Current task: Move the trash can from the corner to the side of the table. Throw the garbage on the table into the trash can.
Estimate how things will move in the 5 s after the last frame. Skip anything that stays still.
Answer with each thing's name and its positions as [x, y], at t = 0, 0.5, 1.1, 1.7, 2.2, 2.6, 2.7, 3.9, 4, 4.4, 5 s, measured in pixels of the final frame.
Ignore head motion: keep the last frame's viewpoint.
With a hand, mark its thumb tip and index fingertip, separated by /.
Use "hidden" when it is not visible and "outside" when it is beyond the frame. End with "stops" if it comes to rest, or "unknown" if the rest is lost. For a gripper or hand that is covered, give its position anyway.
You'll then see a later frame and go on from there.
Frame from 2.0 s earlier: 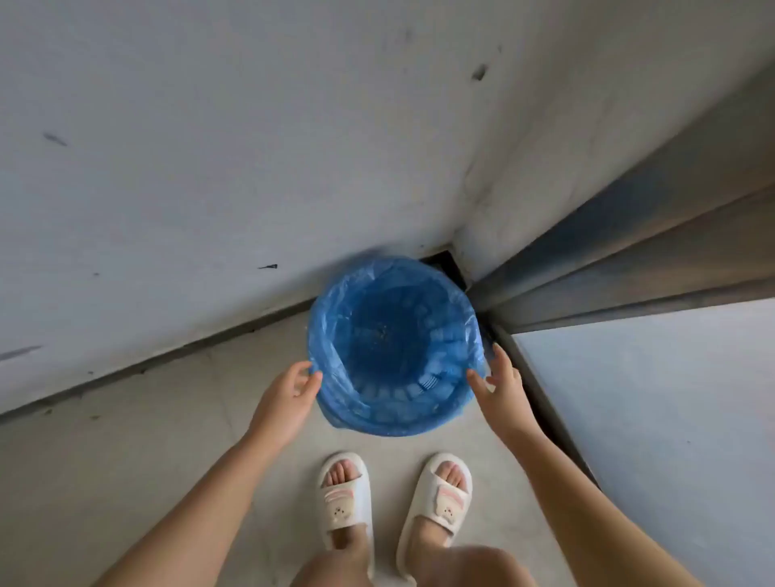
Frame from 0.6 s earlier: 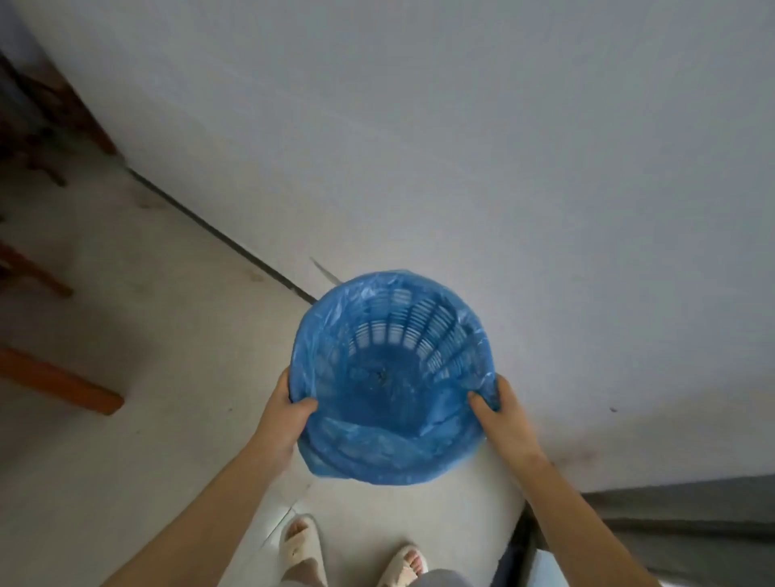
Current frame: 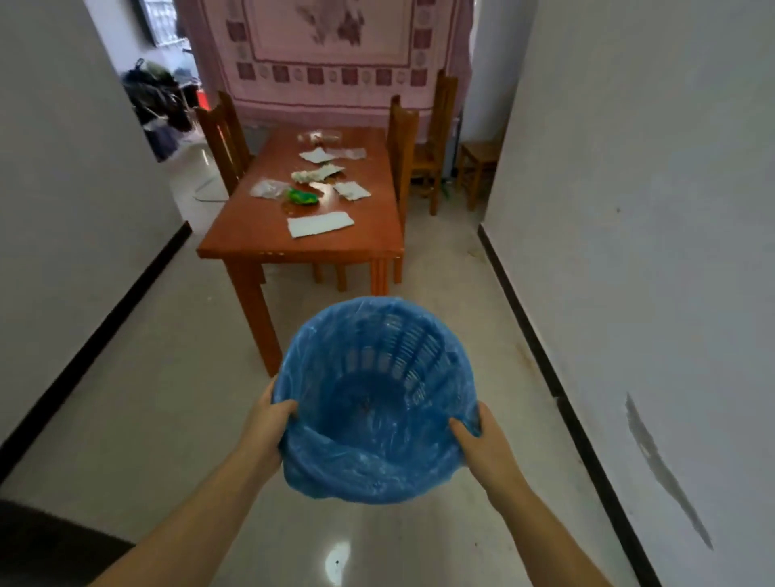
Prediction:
blue trash can with liner: [375, 399] [196, 312] [106, 235] [141, 189] [181, 184] [193, 189] [194, 186] [202, 189] [206, 189] stops
large white paper napkin: [320, 224] [320, 224] [320, 224] [320, 224] [320, 224] [323, 221] [323, 223] [197, 192] [201, 193] [201, 192] [208, 193]
clear zip bag: [269, 189] [269, 189] [269, 189] [269, 189] [269, 189] [269, 189] [269, 189] [270, 186] [275, 172] [206, 166] [202, 193]
left hand: [305, 413]/[310, 367] [128, 344]/[133, 314] [53, 257]/[53, 239] [99, 185]/[114, 175] [151, 176]/[164, 174] [165, 177]/[179, 179] [166, 175]/[182, 176] [184, 178]/[198, 179] [186, 178]/[200, 180] [187, 178]/[201, 180] [193, 179]/[208, 179]
right hand: [449, 413]/[456, 395] [262, 310]/[269, 300] [162, 230]/[169, 229] [176, 199]/[191, 205] [271, 186]/[281, 186] [297, 218]/[310, 220] [298, 219]/[311, 221] [264, 183]/[271, 185] [267, 171]/[276, 172] [204, 169]/[212, 167] [286, 200]/[301, 201]

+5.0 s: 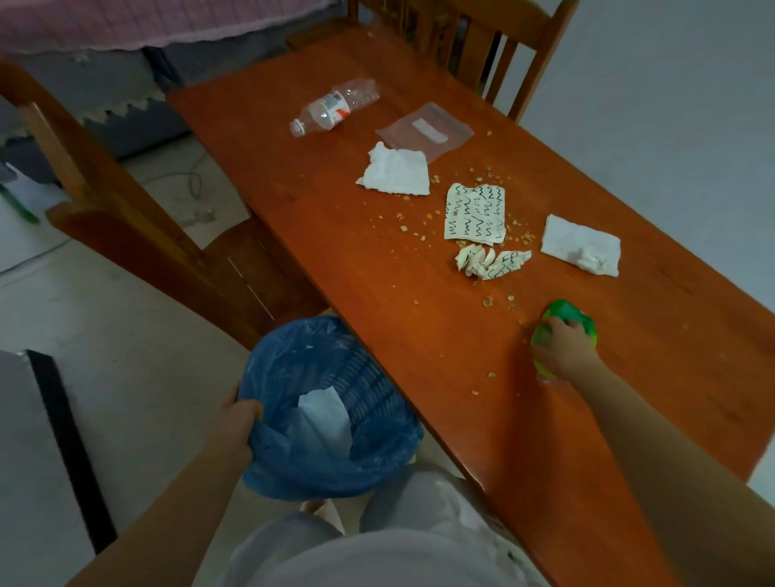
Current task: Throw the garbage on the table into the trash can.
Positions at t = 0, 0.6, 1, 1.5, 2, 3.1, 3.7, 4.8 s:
blue trash can with liner: [327, 409] [325, 405] [328, 401] [324, 400] [333, 392] [305, 363] [298, 351] [304, 357]
large white paper napkin: [325, 420] [320, 414] [324, 400] hidden hidden hidden hidden hidden
green wrapper: [564, 332] [349, 374] [328, 415] [313, 404] [334, 387] hidden hidden hidden
crumpled scribbled paper: [492, 261] [492, 261] [475, 261] [325, 357] [353, 411] [318, 386] [307, 370] [310, 379]
white tissue with a wad: [581, 246] [581, 246] [581, 246] [581, 246] [577, 240] [298, 368] [287, 353] [289, 361]
flat scribbled paper: [475, 213] [475, 213] [475, 213] [475, 213] [475, 213] [475, 213] [472, 209] [422, 182]
left hand: [266, 419]/[267, 377] [266, 415]/[266, 377] [268, 413]/[267, 373] [268, 409]/[261, 369] [287, 393]/[280, 356] [251, 368]/[252, 334] [244, 354]/[249, 321] [250, 361]/[253, 327]
right hand: [534, 346]/[545, 324] [349, 392]/[330, 367] [479, 273]/[478, 247] [318, 379]/[316, 344] [558, 244]/[585, 226] [423, 206]/[431, 193] [480, 215]/[481, 213] [442, 180]/[432, 183]

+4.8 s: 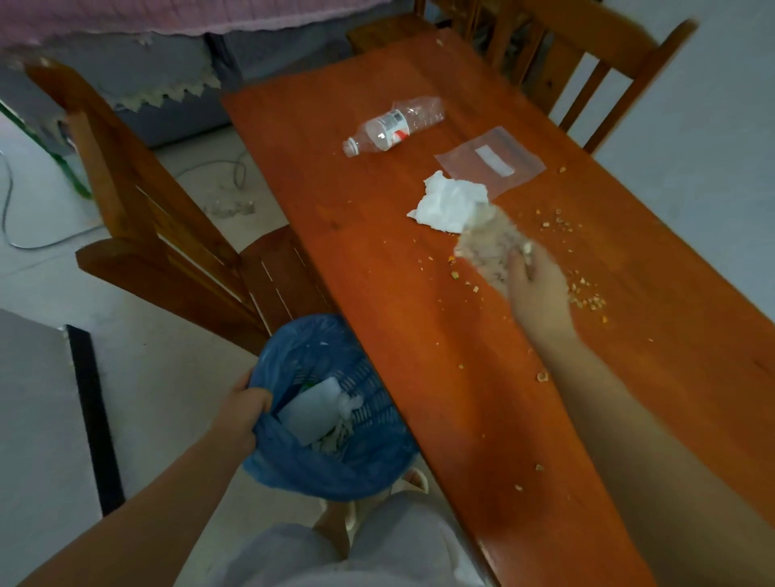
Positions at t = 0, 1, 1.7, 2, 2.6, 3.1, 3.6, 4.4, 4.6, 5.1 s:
blue trash can with liner: [329, 409] [314, 373] [311, 372] [313, 371] [311, 372] [315, 370] [317, 379] [302, 391] [298, 407] [311, 492]
white tissue with a wad: [314, 410] [288, 340] hidden hidden hidden hidden hidden hidden hidden hidden
flat scribbled paper: [492, 247] [331, 355] [331, 350] [331, 349] [334, 348] [328, 349] [334, 347] [304, 396] [295, 416] [321, 498]
torn white tissue: [447, 202] [455, 201] [290, 331] [291, 338] [294, 337] hidden hidden hidden hidden hidden
clear zip bag: [492, 162] [492, 162] [492, 162] [492, 162] [453, 150] [305, 338] [297, 341] [259, 373] [244, 402] [261, 520]
empty plastic bottle: [394, 127] [394, 127] [394, 127] [394, 127] [394, 127] [394, 127] [396, 125] [295, 356] [273, 403] [284, 491]
left hand: [273, 412]/[280, 367] [264, 354]/[269, 319] [258, 338]/[275, 308] [263, 333]/[281, 301] [266, 333]/[282, 299] [262, 332]/[277, 297] [265, 336]/[278, 306] [229, 364]/[261, 326] [207, 391]/[238, 350] [212, 528]/[223, 475]
right hand: [515, 247]/[500, 245] [435, 209]/[434, 198] [294, 312]/[295, 304] [419, 158]/[427, 149] [464, 148]/[457, 149] [298, 276]/[299, 285] [377, 152]/[361, 125] [279, 330]/[297, 316] [299, 391]/[328, 353] [378, 473]/[376, 453]

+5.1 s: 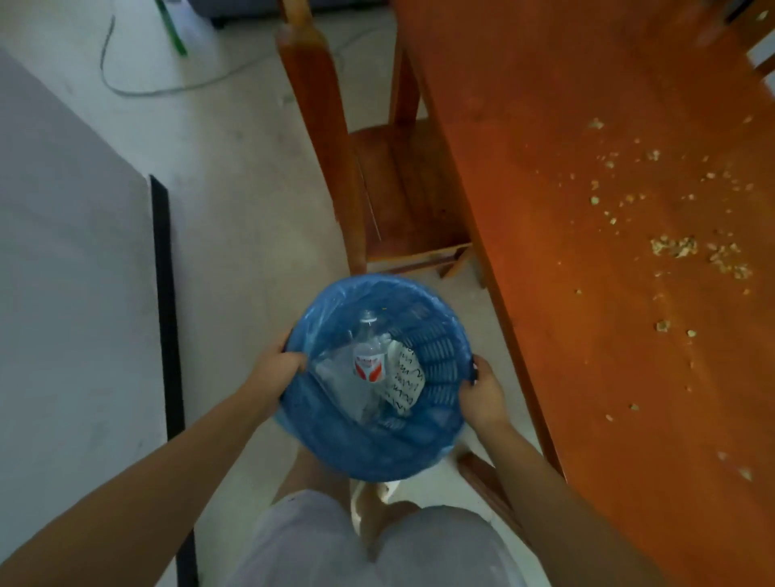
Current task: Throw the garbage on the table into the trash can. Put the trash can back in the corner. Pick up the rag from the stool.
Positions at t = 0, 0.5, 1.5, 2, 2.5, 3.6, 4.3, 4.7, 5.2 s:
blue trash can with liner: [377, 376] [370, 406] [358, 409] stops
flat scribbled paper: [403, 376] [389, 398] [370, 425] stops
clear zip bag: [345, 378] [356, 406] [347, 425] stops
empty plastic bottle: [369, 361] [366, 394] [358, 396] stops
left hand: [307, 368]/[319, 328] [320, 412]/[320, 391] [299, 433]/[313, 414] outside outside outside unknown
right hand: [461, 373]/[459, 356] [423, 394]/[420, 381] [402, 449]/[405, 419] outside outside outside unknown

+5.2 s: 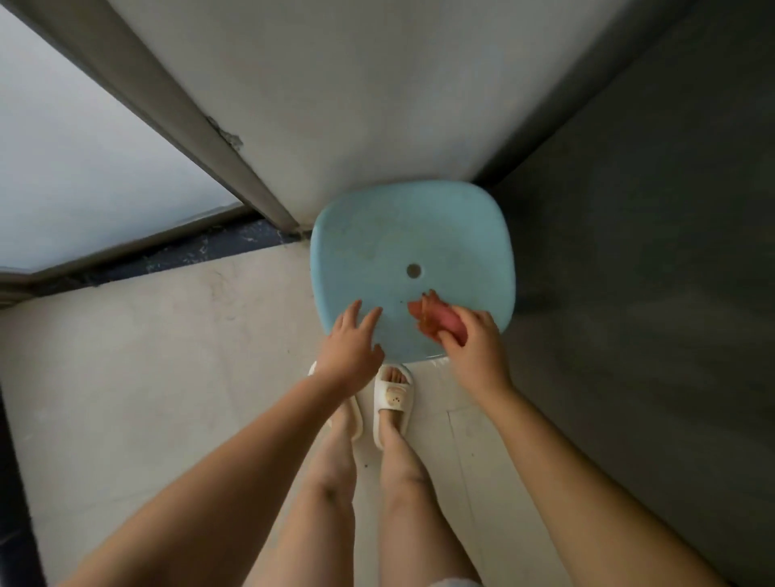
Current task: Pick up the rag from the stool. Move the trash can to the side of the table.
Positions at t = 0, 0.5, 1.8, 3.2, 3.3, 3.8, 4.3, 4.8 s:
pink-red rag: [438, 318] [630, 537] hidden outside outside outside outside outside
right hand: [440, 331]/[443, 308] [579, 543]/[603, 526] unknown

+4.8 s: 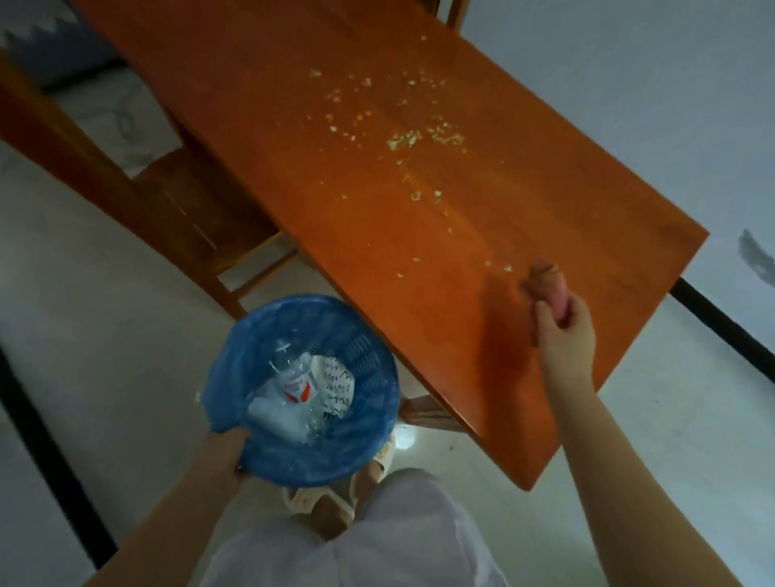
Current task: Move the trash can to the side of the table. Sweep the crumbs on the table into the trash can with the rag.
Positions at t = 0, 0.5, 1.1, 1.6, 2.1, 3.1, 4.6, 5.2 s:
blue trash can with liner: [303, 390] [322, 366] [316, 344] [330, 341] [304, 313] [308, 321] [258, 264] [252, 251]
flat scribbled paper: [333, 385] [364, 361] [366, 344] [378, 345] [350, 312] [349, 324] [291, 257] hidden
clear zip bag: [283, 409] [311, 384] [309, 354] [330, 347] [299, 318] [300, 325] [247, 261] [249, 246]
empty plastic bottle: [294, 378] [313, 367] [311, 342] [332, 336] [308, 312] [314, 317] [273, 269] [270, 262]
pink-red rag: [546, 294] [512, 244] [395, 260] [438, 280] [504, 187] [486, 259] [470, 161] [397, 131]
scattered crumbs: [402, 131] [402, 131] [402, 131] [402, 131] [402, 131] [402, 131] [402, 131] [383, 149]
left hand: [252, 431]/[251, 419] [295, 404]/[285, 400] [297, 368]/[285, 363] [315, 357]/[307, 352] [285, 329]/[279, 318] [285, 333]/[276, 331] [223, 258]/[224, 260] [225, 248]/[225, 246]
right hand: [539, 302]/[548, 290] [516, 258]/[523, 236] [410, 270]/[392, 245] [448, 303]/[442, 279] [510, 196]/[514, 181] [493, 273]/[496, 254] [470, 170]/[478, 160] [405, 141]/[403, 127]

